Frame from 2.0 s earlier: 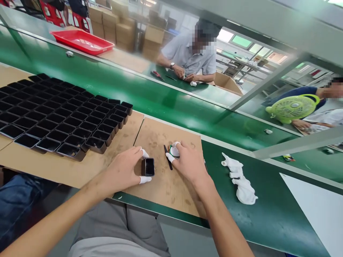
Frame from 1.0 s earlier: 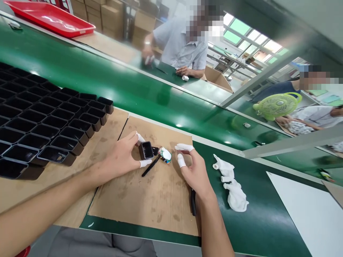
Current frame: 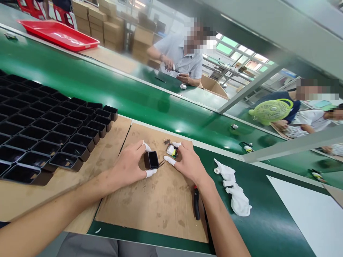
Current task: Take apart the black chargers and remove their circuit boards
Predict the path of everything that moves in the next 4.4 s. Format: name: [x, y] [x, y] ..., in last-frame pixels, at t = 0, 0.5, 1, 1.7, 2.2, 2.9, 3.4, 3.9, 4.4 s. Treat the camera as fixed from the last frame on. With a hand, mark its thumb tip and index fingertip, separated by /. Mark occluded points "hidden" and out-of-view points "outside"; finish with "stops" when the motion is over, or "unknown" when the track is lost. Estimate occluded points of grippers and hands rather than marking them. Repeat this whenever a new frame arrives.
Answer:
black charger casing: [152, 160] [161, 171] [161, 178] [158, 176] stops
circuit board with wired black plug cover: [172, 150] [186, 159] [176, 170] [170, 169] [169, 169] [168, 169] [171, 170] [170, 169] [168, 169]
left hand: [153, 166]/[149, 156] [163, 179]/[164, 162] [164, 187]/[172, 165] [162, 185]/[168, 163] [162, 186]/[167, 164] [160, 184]/[166, 164] [162, 186]/[167, 166] stops
right hand: [166, 155]/[169, 146] [187, 177]/[185, 152] [172, 201]/[177, 163] [165, 192]/[172, 165] [164, 193]/[171, 164] [163, 192]/[168, 162] [166, 195]/[177, 165] [166, 189]/[174, 165] [163, 191]/[170, 166]

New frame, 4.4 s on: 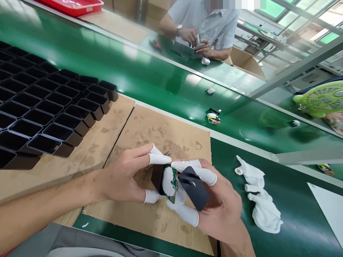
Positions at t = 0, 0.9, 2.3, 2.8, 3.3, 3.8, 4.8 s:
black charger casing: [158, 178] [158, 177] [159, 175] [160, 170] [160, 171] [163, 173] [155, 152]
circuit board with wired black plug cover: [170, 182] [174, 184] [168, 178] [169, 172] [168, 173] [168, 174] [161, 148]
left hand: [162, 191]/[175, 164] [163, 191]/[174, 162] [164, 191]/[173, 165] [165, 183]/[172, 162] [167, 184]/[172, 162] [162, 180]/[172, 163] [164, 164]/[162, 137]
right hand: [163, 199]/[176, 171] [171, 196]/[183, 171] [158, 193]/[164, 161] [159, 183]/[166, 155] [165, 172]/[170, 155] [181, 162]/[169, 160] [160, 176]/[167, 157]

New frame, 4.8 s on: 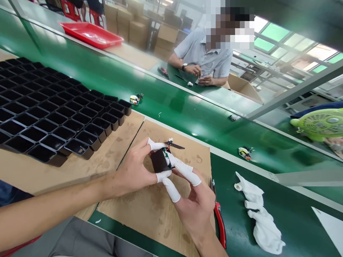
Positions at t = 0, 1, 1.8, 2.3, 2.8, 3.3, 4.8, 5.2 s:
black charger casing: [161, 161] outside [127, 224] [131, 201] [136, 207] [142, 209] [126, 187] [122, 181]
circuit board with wired black plug cover: [167, 157] outside [146, 215] [148, 200] [153, 206] [157, 208] [141, 185] [171, 164]
left hand: [168, 171]/[168, 149] outside [130, 228]/[129, 194] [128, 196]/[136, 181] [140, 199]/[142, 187] [146, 202]/[146, 189] [124, 185]/[117, 173] [122, 181]/[116, 169]
right hand: [165, 181]/[172, 164] outside [138, 239]/[154, 219] [142, 229]/[145, 180] [154, 230]/[154, 191] [154, 227]/[161, 187] [148, 185]/[146, 173] [171, 177]/[173, 166]

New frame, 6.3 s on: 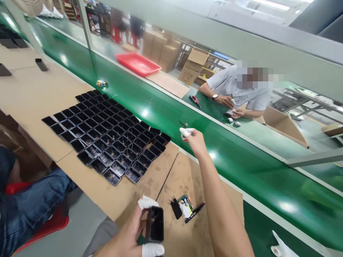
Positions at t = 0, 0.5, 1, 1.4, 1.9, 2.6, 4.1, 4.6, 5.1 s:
black charger casing: [155, 224] [172, 244] [174, 244] [171, 241] [171, 241] [175, 241] [169, 242] [173, 250] [172, 250]
circuit board with wired black plug cover: [185, 131] [215, 255] [196, 255] [190, 252] [188, 249] [201, 246] [182, 246] outside [188, 253]
left hand: [157, 254]/[158, 207] outside/[177, 219] outside/[178, 214] [173, 256]/[177, 216] [179, 255]/[182, 216] outside/[182, 219] outside/[177, 217] outside/[184, 223] outside/[183, 223]
right hand: [179, 126]/[181, 129] outside/[215, 227] outside outside/[212, 250] outside/[207, 242] outside/[225, 235] outside/[194, 232] outside/[209, 242] outside/[210, 246]

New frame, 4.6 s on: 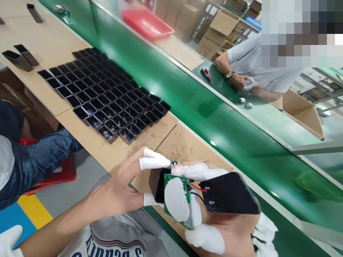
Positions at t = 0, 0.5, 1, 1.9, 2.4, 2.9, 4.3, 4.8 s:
black charger casing: [158, 186] [157, 185] [157, 183] [158, 181] [158, 179] [159, 177] [162, 175] [154, 183]
circuit board with wired black plug cover: [178, 199] [173, 193] [172, 190] [170, 187] [169, 183] [167, 179] [169, 178] [159, 187]
left hand: [164, 198]/[172, 164] [167, 204]/[171, 163] [169, 201]/[172, 162] [167, 195]/[172, 164] [167, 196]/[169, 161] [166, 196]/[167, 159] [172, 188]/[175, 161] [163, 205]/[163, 165]
right hand: [174, 251]/[193, 173] [164, 230]/[193, 172] [165, 222]/[190, 170] [164, 217]/[182, 170] [160, 208]/[175, 168] [157, 196]/[166, 163] [166, 183]/[165, 166] [152, 205]/[156, 166]

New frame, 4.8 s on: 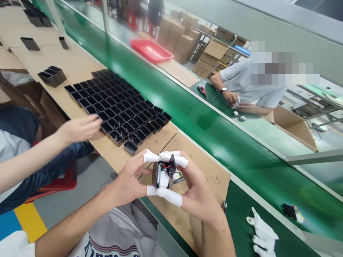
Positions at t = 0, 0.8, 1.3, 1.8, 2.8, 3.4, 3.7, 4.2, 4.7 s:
black charger casing: [158, 175] [152, 208] [187, 208] [190, 200] [152, 183] [144, 210] [137, 221] [128, 234] [136, 226]
circuit board with wired black plug cover: [163, 176] [159, 207] hidden hidden [153, 167] [141, 183] [131, 193] [126, 207] [135, 202]
black tweezers: [178, 181] [178, 181] [178, 181] [178, 181] [180, 219] [166, 248] [154, 242] outside [145, 249]
left hand: [166, 192]/[165, 161] [161, 221]/[159, 192] [185, 221]/[181, 195] [201, 215]/[187, 192] [155, 193]/[147, 175] [147, 225]/[140, 201] [140, 232]/[133, 213] [129, 244]/[122, 225] [136, 237]/[133, 216]
right hand: [157, 190]/[161, 158] [166, 235]/[177, 222] [194, 215]/[182, 202] [196, 206]/[182, 200] [170, 204]/[168, 197] [163, 240]/[151, 243] [149, 245]/[140, 253] outside [144, 252]/[136, 241]

